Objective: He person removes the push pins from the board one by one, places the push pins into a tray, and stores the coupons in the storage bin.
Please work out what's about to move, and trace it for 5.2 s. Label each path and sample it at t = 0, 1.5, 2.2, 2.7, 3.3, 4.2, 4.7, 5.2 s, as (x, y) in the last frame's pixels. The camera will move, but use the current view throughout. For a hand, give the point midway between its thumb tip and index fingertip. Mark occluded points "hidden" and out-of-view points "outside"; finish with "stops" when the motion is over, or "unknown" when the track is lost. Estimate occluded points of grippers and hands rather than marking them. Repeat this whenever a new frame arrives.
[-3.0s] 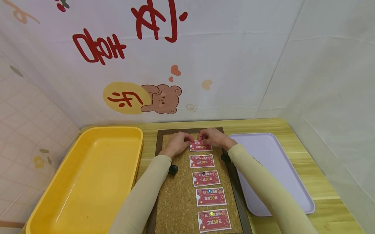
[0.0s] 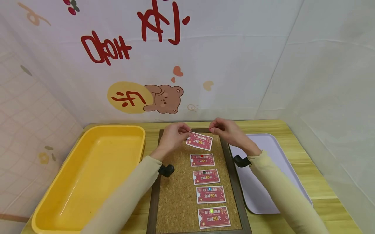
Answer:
red paper coupon: (199, 141) (160, 140) (128, 142) (118, 145) (118, 147) (119, 151) (118, 151) (120, 154)
pink push pin: (210, 129) (230, 133) (241, 136) (244, 136) (244, 138) (242, 141) stops
left hand: (191, 133) (147, 130) (115, 135) (105, 139) (103, 141) (105, 148) stops
right hand: (211, 130) (232, 133) (242, 137) (246, 138) (246, 139) (244, 143) stops

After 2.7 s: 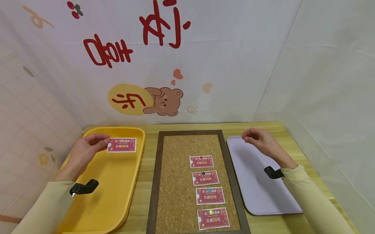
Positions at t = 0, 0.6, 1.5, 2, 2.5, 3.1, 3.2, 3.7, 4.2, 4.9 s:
red paper coupon: (122, 145) (120, 148) (120, 152) stops
left hand: (106, 140) (104, 143) (105, 149) (105, 151) (104, 149) (107, 132) (109, 131) (133, 135) (163, 143) (191, 156)
right hand: (244, 139) (244, 141) (242, 144) (241, 145) (242, 144) (239, 138) (238, 138) (233, 139) (226, 144) (214, 150)

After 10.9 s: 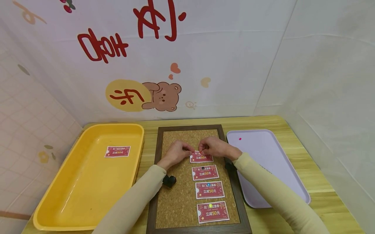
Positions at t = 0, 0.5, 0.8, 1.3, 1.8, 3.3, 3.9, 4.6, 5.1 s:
red paper coupon: (202, 157) (201, 155) (199, 155) (199, 156) (199, 155) (162, 142) (133, 146) (115, 149) (111, 152)
red push pin: (201, 152) (201, 151) (201, 151) (203, 150) (206, 146) (241, 141) (251, 141) (249, 140) (248, 139)
left hand: (193, 153) (193, 152) (193, 152) (193, 153) (192, 148) (154, 134) (126, 138) (107, 142) (103, 146)
right hand: (202, 153) (202, 153) (201, 153) (204, 152) (208, 144) (244, 142) (253, 143) (251, 140) (250, 139)

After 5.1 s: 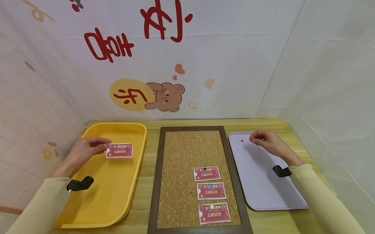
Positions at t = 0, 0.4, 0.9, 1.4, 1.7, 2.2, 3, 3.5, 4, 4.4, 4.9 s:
red paper coupon: (120, 151) (119, 153) (117, 157) (117, 158) (118, 158) (119, 163) stops
red push pin: (251, 141) (248, 141) (245, 143) stops
left hand: (107, 145) (106, 148) (103, 153) (105, 155) (105, 156) (103, 154) (125, 139) (153, 145) (180, 155) (193, 162) (198, 165)
right hand: (252, 141) (250, 142) (247, 144) (245, 145) (245, 145) (246, 144) (244, 142) (235, 146) (224, 154) (216, 161) (210, 165)

